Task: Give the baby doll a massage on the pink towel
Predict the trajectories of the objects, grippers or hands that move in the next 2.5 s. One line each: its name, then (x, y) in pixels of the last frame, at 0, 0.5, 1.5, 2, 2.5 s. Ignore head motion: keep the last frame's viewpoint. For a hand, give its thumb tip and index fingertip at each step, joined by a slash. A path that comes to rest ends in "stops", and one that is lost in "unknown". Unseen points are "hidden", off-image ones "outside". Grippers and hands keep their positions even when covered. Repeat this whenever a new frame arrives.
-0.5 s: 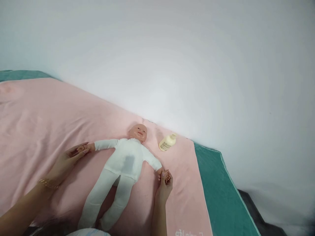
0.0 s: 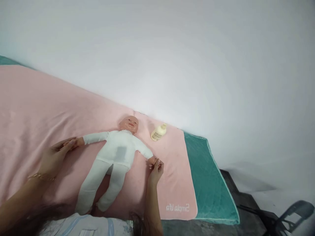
right hand: (160, 159)/(156, 160) (157, 160)/(157, 159) (153, 159)/(156, 159) (157, 158)/(155, 161) (154, 158)/(156, 157)

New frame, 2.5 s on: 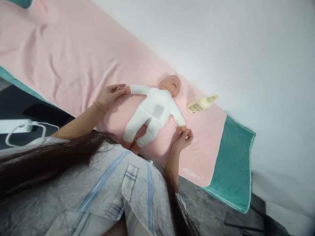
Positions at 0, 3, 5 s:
left hand: (123, 89)/(125, 85) (126, 137)/(136, 130) (132, 124)/(139, 118)
right hand: (188, 130)/(189, 130) (191, 127)/(195, 124) (166, 119)/(167, 112)

